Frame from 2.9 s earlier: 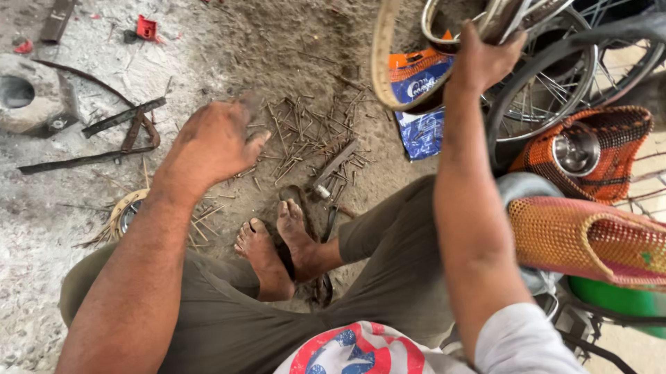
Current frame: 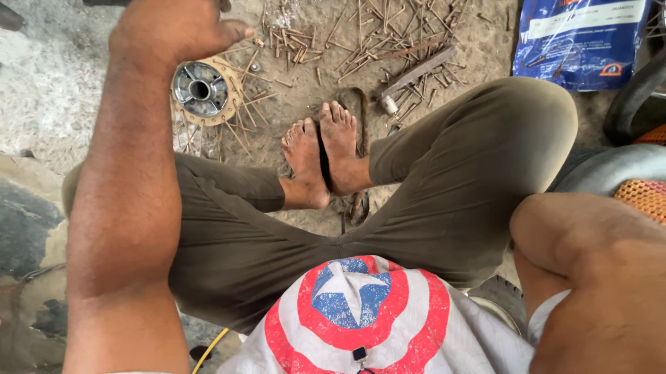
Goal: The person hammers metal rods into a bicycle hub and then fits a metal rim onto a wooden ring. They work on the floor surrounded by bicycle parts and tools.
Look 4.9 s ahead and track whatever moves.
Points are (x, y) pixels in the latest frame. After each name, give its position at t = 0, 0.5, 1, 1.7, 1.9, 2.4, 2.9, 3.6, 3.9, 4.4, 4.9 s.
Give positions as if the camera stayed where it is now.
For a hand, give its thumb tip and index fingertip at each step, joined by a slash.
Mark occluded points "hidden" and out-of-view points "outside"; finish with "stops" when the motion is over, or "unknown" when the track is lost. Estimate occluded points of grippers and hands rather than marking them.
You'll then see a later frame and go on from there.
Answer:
wheel hub with cut spokes: (204, 90) (204, 90) (186, 75) (186, 92) (185, 95) (151, 41) outside outside outside outside outside
left hand: (250, 35)/(219, 14) (229, 79)/(229, 56) (231, 40)/(217, 45) (208, 30)/(198, 33) (204, 43)/(200, 45) outside outside outside outside outside outside
right hand: outside outside/(537, 365) unknown

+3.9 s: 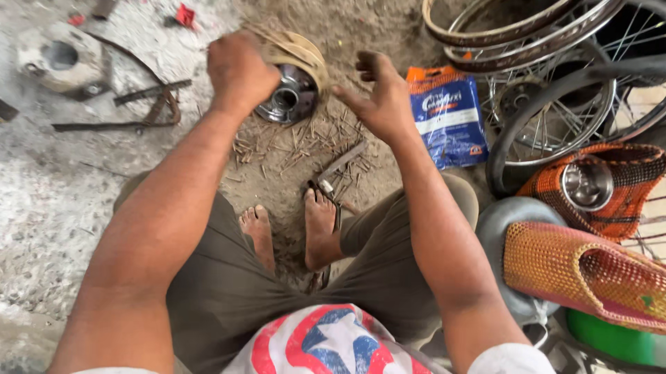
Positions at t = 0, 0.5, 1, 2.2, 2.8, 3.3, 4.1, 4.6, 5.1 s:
wheel hub with cut spokes: (286, 85) (319, 106) (481, 25) (411, 59) (411, 62) (411, 61) (410, 66) (412, 58) (405, 62)
left hand: (267, 60)/(256, 54) (301, 90)/(299, 76) (261, 17)/(257, 22) (347, 101)/(345, 94) (345, 95)/(341, 70) (358, 106)/(353, 77) (326, 64)/(308, 48) (318, 55)/(309, 60) (346, 82)/(350, 74)
right hand: (339, 90)/(364, 58) (317, 104)/(342, 73) (507, 42)/(478, 21) (450, 55)/(436, 43) (452, 58)/(438, 47) (457, 54)/(440, 37) (456, 57)/(439, 43) (451, 54)/(439, 44) (442, 55)/(430, 46)

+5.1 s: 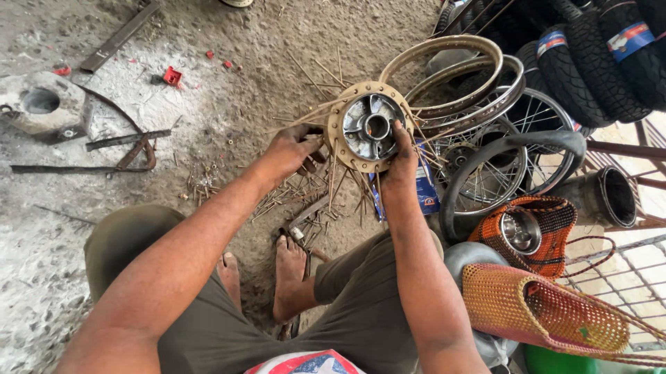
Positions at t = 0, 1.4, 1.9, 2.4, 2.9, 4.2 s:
wheel hub with cut spokes: (371, 127) (338, 141) (347, 140) (307, 144) (254, 101) (260, 108)
left hand: (321, 141)/(325, 134) (305, 130)/(303, 128) (317, 135)/(299, 99) (291, 116)/(278, 106) (201, 80)/(203, 79) (214, 90)/(212, 94)
right hand: (398, 124)/(388, 117) (364, 136)/(357, 130) (374, 136)/(360, 127) (336, 140)/(327, 148) (288, 170)/(296, 153) (269, 199)/(270, 184)

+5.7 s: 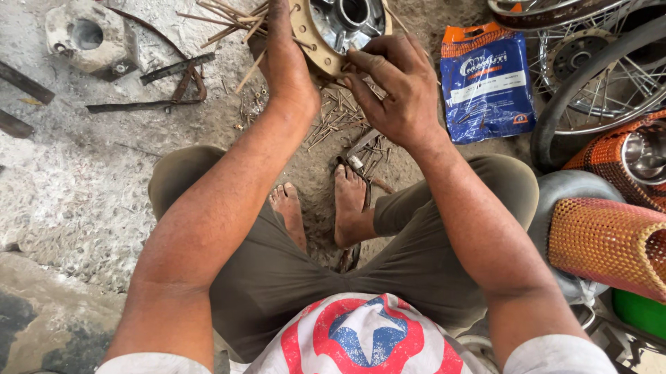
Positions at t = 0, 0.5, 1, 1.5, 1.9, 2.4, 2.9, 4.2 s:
wheel hub with cut spokes: (335, 26) (321, 11) (313, 5) (318, 11) (348, 29) (333, 17) outside outside
left hand: (276, 6)/(292, 4) outside outside outside (282, 9)/(304, 0) outside outside outside
right hand: (349, 75)/(353, 51) (346, 86)/(356, 31) (350, 92)/(354, 79) (332, 114)/(330, 102) (345, 78)/(354, 66) (340, 86)/(353, 79) (345, 63)/(362, 51) (366, 64)/(378, 58)

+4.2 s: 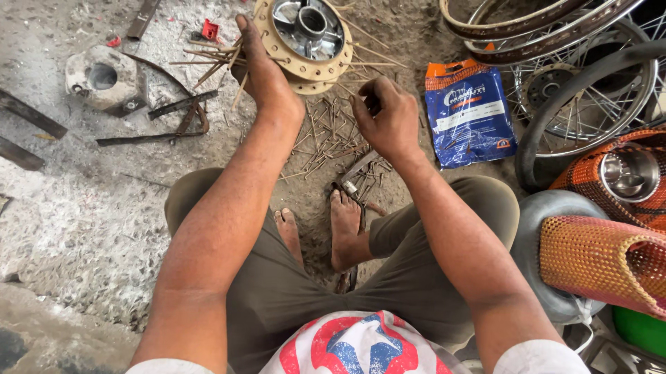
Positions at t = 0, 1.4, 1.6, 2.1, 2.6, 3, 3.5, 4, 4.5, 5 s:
wheel hub with cut spokes: (304, 37) (306, 43) (312, 49) (315, 49) (320, 55) (322, 55) (330, 52) (332, 62) (312, 49) (319, 53)
left hand: (244, 29)/(253, 23) (244, 32)/(259, 27) (250, 36)/(262, 33) (257, 30)/(276, 24) (268, 31)/(281, 39) (272, 29)/(279, 41) (281, 32)/(287, 47) (293, 36)/(276, 54) (257, 30)/(268, 28) (254, 37)/(273, 25)
right hand: (352, 99)/(363, 94) (353, 91)/(360, 87) (344, 95)/(357, 86) (347, 97)/(360, 86) (344, 106)/(358, 87) (341, 103)/(356, 87) (352, 85)/(358, 82) (369, 75)/(375, 80) (369, 101)/(377, 96) (341, 106)/(357, 85)

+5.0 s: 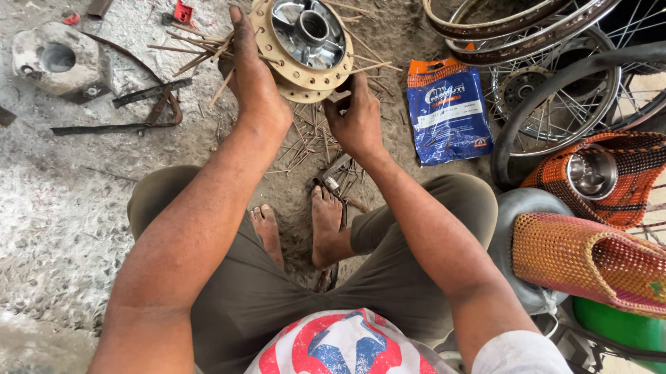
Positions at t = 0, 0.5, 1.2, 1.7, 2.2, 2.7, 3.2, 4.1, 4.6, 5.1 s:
wheel hub with cut spokes: (304, 44) (305, 43) (303, 46) (295, 44) (311, 51) (306, 54) (309, 59) (292, 43) (299, 51) (300, 57)
left hand: (235, 22)/(255, 11) (238, 16)/(256, 17) (242, 16)/(259, 18) (236, 18)/(246, 21) (250, 26)/(259, 28) (253, 30)/(260, 33) (257, 33)/(267, 35) (219, 19)/(236, 16) (233, 24)/(238, 25) (243, 29)/(251, 28)
right hand: (326, 100)/(343, 79) (333, 94)/(345, 76) (339, 88)/(343, 87) (368, 83)/(372, 86) (377, 70)/(378, 68) (348, 79)/(375, 45) (357, 79)/(355, 62) (349, 88)/(358, 71) (347, 81)/(357, 77) (337, 109)/(344, 101)

